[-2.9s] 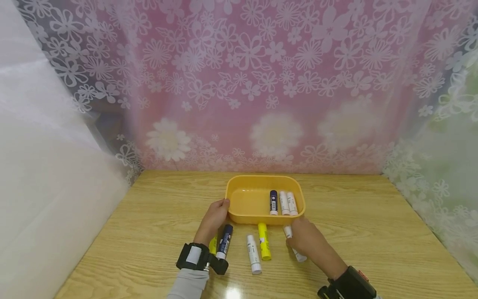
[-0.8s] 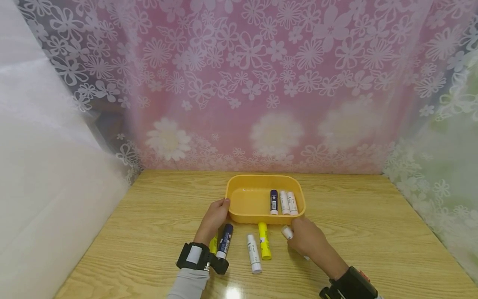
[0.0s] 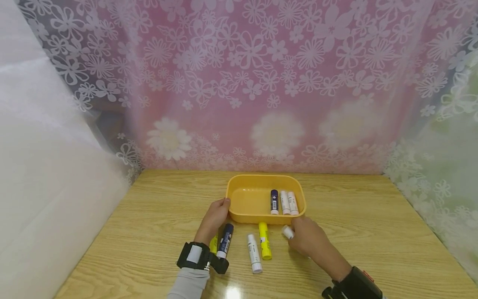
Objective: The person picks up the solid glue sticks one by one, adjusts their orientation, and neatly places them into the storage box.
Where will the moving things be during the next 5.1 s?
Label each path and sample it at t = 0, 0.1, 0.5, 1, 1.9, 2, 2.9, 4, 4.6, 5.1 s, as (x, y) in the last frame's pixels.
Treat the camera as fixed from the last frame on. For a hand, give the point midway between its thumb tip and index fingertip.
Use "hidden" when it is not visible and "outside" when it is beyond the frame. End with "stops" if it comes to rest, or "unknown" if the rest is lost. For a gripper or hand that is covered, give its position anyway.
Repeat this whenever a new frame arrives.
white glue stick: (296, 242) (296, 242) (297, 241) (294, 238) (289, 230) (289, 230) (285, 221) (281, 216) (281, 214) (279, 208)
right hand: (296, 239) (296, 238) (297, 239) (294, 235) (289, 229) (289, 228) (286, 222) (282, 218) (282, 217) (281, 212)

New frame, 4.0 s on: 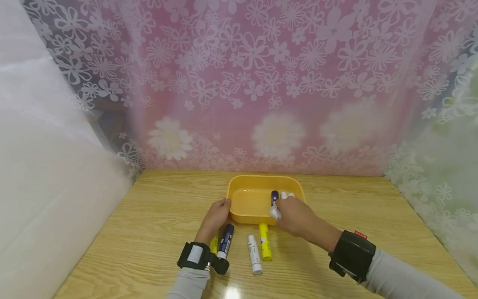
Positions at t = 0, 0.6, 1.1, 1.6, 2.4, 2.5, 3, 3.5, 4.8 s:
white glue stick: (282, 217) (282, 215) (280, 209) (276, 201) (277, 189) (278, 189) (281, 192) (284, 198) (281, 202)
right hand: (283, 219) (283, 217) (282, 213) (278, 204) (275, 187) (275, 184) (278, 189) (280, 193) (281, 194)

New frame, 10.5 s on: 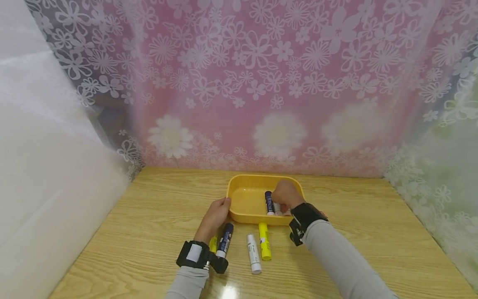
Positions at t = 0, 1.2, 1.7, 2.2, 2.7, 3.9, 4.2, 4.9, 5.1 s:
right hand: (279, 199) (280, 195) (282, 190) (295, 179) (304, 181) (300, 198) (301, 198) (300, 202) (300, 202)

